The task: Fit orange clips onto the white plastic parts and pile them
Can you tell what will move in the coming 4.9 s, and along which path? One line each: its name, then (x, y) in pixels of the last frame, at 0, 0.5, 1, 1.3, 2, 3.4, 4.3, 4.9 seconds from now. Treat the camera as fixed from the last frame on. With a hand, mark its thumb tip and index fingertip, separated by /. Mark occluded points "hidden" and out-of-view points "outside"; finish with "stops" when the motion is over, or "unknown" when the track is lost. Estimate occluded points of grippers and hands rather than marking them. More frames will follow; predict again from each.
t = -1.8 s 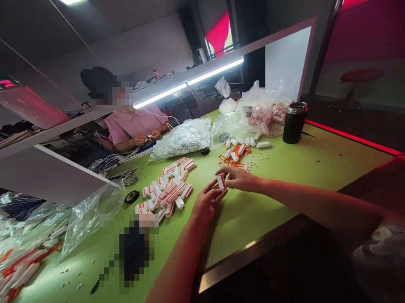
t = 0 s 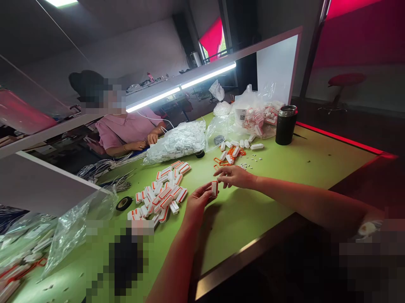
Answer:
white plastic part with orange clip: (215, 189) (174, 192) hidden hidden hidden hidden hidden hidden
white plastic part: (230, 159) (230, 159) (221, 165) (214, 183) (216, 185) (213, 185) (215, 184) (216, 185)
orange clip: hidden hidden hidden hidden (228, 156) (213, 184) (215, 184) (216, 186)
left hand: (213, 189)/(213, 183) (176, 193)/(177, 189) (210, 183)/(213, 181) (208, 186)/(210, 179) (215, 191)/(213, 182) (211, 192)/(210, 182) (213, 190)/(212, 181) (215, 191)/(214, 182)
right hand: (219, 179)/(215, 177) (239, 154)/(230, 150) (221, 173)/(218, 170) (219, 179)/(215, 174) (229, 154)/(230, 156) (220, 180)/(221, 180) (221, 178)/(221, 179) (224, 180)/(220, 180)

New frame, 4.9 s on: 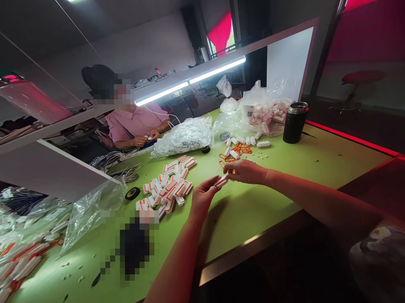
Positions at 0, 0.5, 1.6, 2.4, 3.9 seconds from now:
left hand: (220, 186)/(219, 177) (216, 186)/(216, 177) (221, 191)/(223, 174) (221, 187)/(217, 172) (225, 183)/(226, 172)
right hand: (229, 176)/(225, 175) (226, 178)/(224, 180) (227, 178)/(221, 175) (225, 184)/(218, 173) (229, 176)/(229, 173)

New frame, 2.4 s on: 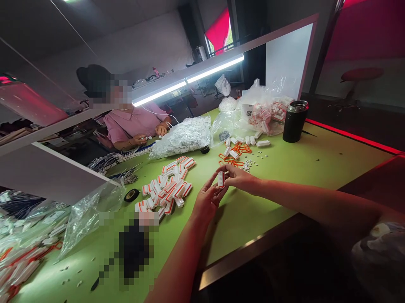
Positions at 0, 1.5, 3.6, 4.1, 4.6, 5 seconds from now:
white plastic part: (221, 179) (229, 181) (226, 190) (226, 189) (223, 184) (225, 182)
left hand: (220, 187)/(217, 173) (225, 183)/(226, 172) (228, 191)/(230, 173) (228, 190)/(231, 175) (218, 182)/(216, 170) (221, 184)/(219, 173)
right hand: (225, 185)/(217, 174) (229, 177)/(229, 174) unknown

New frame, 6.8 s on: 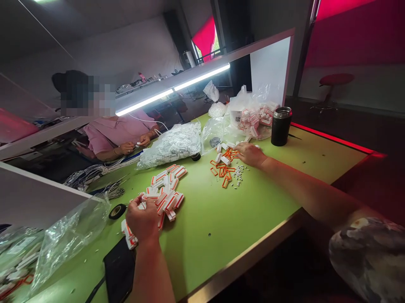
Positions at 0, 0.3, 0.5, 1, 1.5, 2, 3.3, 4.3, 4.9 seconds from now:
white plastic part: (225, 161) (225, 160) (226, 160) (211, 188) (210, 193) (209, 192) (216, 194) (213, 192) (211, 190)
orange clip: hidden hidden hidden hidden hidden (229, 157) (216, 192) (213, 192) (211, 190)
left hand: (147, 199)/(142, 197) (167, 192)/(157, 184) (192, 190)/(189, 181) (206, 188)/(211, 183) (204, 191)/(208, 185) (203, 193)/(206, 184) (213, 201)/(218, 189) (208, 196)/(213, 187) (206, 193)/(210, 186)
right hand: (235, 155)/(232, 151) (227, 168)/(223, 165) (231, 163)/(231, 164) (217, 185)/(211, 184) (231, 164)/(231, 165) (233, 161)/(232, 162) (218, 186)/(220, 189) (217, 185)/(220, 186) (218, 184)/(218, 184)

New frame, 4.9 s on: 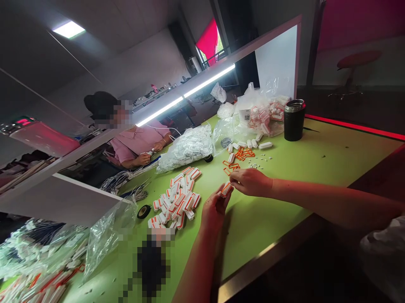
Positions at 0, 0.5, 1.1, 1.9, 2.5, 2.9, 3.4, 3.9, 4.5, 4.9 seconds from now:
left hand: (221, 193)/(224, 186) (222, 192)/(224, 184) (222, 193)/(224, 185) (226, 197)/(223, 181) (226, 196)/(221, 180) (227, 197)/(223, 181) (227, 196)/(224, 181) (227, 194)/(224, 181) (229, 195)/(226, 182) (232, 198)/(228, 184)
right hand: (232, 183)/(232, 184) (230, 181)/(232, 182) (233, 183)/(232, 184) (231, 192)/(222, 185) (233, 195)/(220, 186) (232, 195)/(221, 186) (231, 196)/(221, 186) (228, 186)/(229, 183) (232, 185)/(228, 184) (239, 190)/(236, 192)

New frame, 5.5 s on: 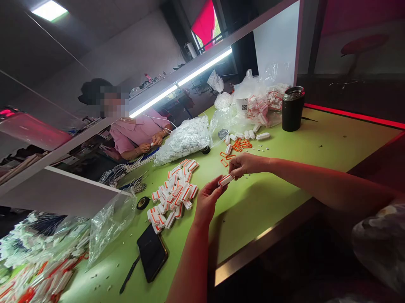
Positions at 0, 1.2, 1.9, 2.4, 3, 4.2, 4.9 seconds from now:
white plastic part: (226, 180) (232, 190) (173, 191) hidden hidden hidden hidden
white plastic part: (228, 150) (228, 150) (228, 150) (228, 150) (228, 150) (223, 155) (229, 176)
left hand: (222, 187)/(221, 177) (228, 191)/(230, 181) (179, 186)/(174, 182) (179, 187)/(173, 181) (193, 184)/(190, 178) (217, 179)/(216, 171) (222, 182)/(224, 177)
right hand: (231, 177)/(232, 175) (229, 185)/(231, 186) (250, 140)/(249, 141) (249, 146)/(250, 144) (254, 131)/(253, 130) (230, 169)/(228, 167) (227, 169)/(225, 165)

